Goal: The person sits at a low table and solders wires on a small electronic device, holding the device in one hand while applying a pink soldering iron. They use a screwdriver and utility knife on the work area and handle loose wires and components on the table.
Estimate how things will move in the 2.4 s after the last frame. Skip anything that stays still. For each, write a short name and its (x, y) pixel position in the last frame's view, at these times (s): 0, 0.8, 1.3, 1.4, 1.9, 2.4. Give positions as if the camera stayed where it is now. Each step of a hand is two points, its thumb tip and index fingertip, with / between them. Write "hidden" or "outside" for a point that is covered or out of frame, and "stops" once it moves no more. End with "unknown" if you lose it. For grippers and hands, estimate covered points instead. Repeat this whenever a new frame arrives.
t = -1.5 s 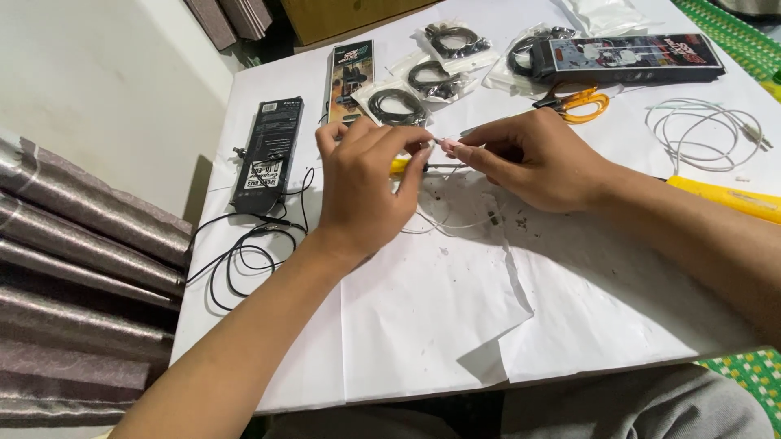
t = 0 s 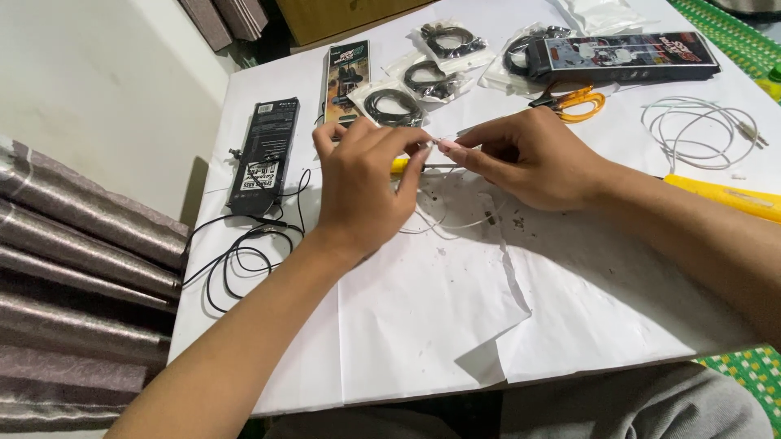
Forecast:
left hand: (425, 153)/(429, 138) (426, 158)/(430, 143) (411, 145)/(412, 131) (415, 152)/(418, 134) (431, 165)/(437, 145) (423, 156)/(424, 149)

